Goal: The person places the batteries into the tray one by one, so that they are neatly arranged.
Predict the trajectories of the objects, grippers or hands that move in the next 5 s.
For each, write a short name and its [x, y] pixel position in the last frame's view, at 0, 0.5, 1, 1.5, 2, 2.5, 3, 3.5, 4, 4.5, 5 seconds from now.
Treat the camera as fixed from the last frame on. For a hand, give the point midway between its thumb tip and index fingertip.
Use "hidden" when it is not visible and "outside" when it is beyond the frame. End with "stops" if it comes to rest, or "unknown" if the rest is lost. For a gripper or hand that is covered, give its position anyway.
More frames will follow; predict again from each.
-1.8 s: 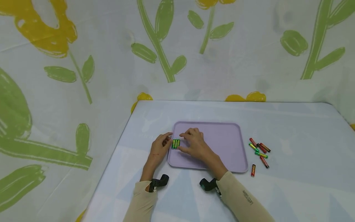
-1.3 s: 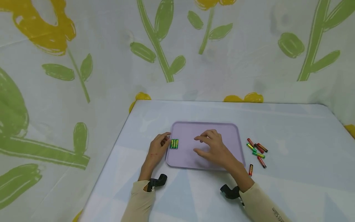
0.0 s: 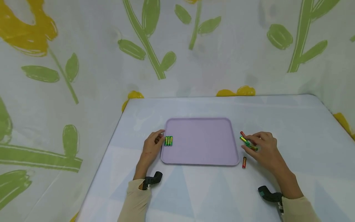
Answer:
green battery: [252, 147] [252, 146] [250, 147] [249, 147] [247, 148] [246, 149] [246, 146] [240, 142] [234, 139] [226, 137] [222, 136]
right hand: [245, 145] [250, 147] [251, 148] [252, 147] [250, 150] [247, 150] [247, 148] [241, 144] [234, 142] [227, 140] [222, 138]

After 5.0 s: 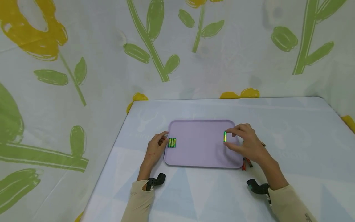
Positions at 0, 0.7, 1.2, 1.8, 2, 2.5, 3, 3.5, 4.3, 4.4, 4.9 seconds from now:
green battery: [225, 138] [218, 136] [211, 135] [201, 135] [199, 135] [193, 136] [188, 137] [183, 138] [177, 139] stops
right hand: [225, 140] [218, 138] [210, 138] [201, 139] [198, 139] [193, 139] [187, 139] [182, 140] [176, 141] stops

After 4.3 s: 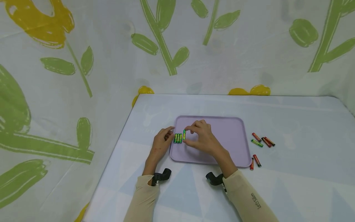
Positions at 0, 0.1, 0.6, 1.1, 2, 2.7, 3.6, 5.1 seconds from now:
right hand: [183, 137] [183, 137] [183, 139] [183, 140] [192, 138] [221, 141] [250, 140] [256, 146]

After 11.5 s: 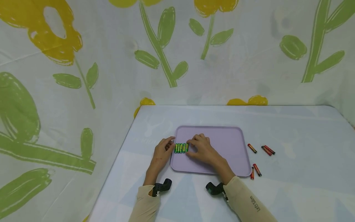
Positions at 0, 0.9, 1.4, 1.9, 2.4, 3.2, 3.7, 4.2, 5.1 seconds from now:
right hand: [185, 149] [204, 145] [226, 143] [240, 144] [252, 146] [254, 149] stops

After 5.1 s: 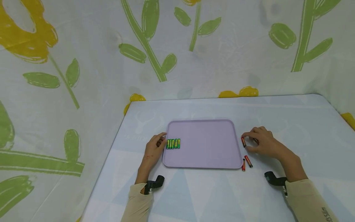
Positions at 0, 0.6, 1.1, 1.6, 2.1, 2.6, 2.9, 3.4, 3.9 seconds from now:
red and black battery: [243, 142] [237, 138] [226, 138] [216, 139] [209, 139] [203, 140] [199, 141] [190, 144] [184, 145]
right hand: [244, 144] [238, 140] [226, 141] [216, 141] [209, 142] [203, 143] [199, 143] [190, 147] [184, 147]

